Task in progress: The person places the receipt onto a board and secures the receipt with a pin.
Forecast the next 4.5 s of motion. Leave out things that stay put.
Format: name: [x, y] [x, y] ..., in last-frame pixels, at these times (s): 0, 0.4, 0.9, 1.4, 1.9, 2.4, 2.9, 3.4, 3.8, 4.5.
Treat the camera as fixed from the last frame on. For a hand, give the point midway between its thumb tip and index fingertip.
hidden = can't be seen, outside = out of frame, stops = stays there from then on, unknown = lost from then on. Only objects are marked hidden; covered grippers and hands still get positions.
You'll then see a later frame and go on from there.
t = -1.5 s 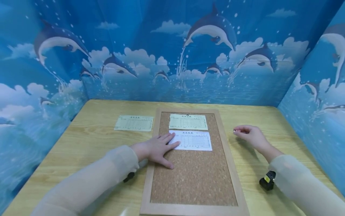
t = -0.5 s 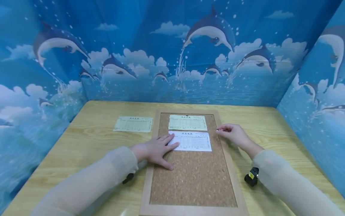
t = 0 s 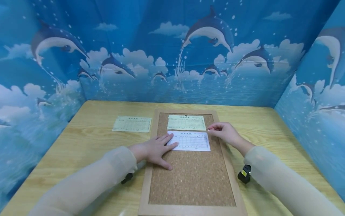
small metal thumbtack: [208, 130] [206, 129] [205, 129] [204, 129] [198, 129] [194, 129] [191, 130] stops
right hand: [208, 131] [205, 130] [204, 129] [203, 129] [198, 129] [194, 130] [190, 130] stops

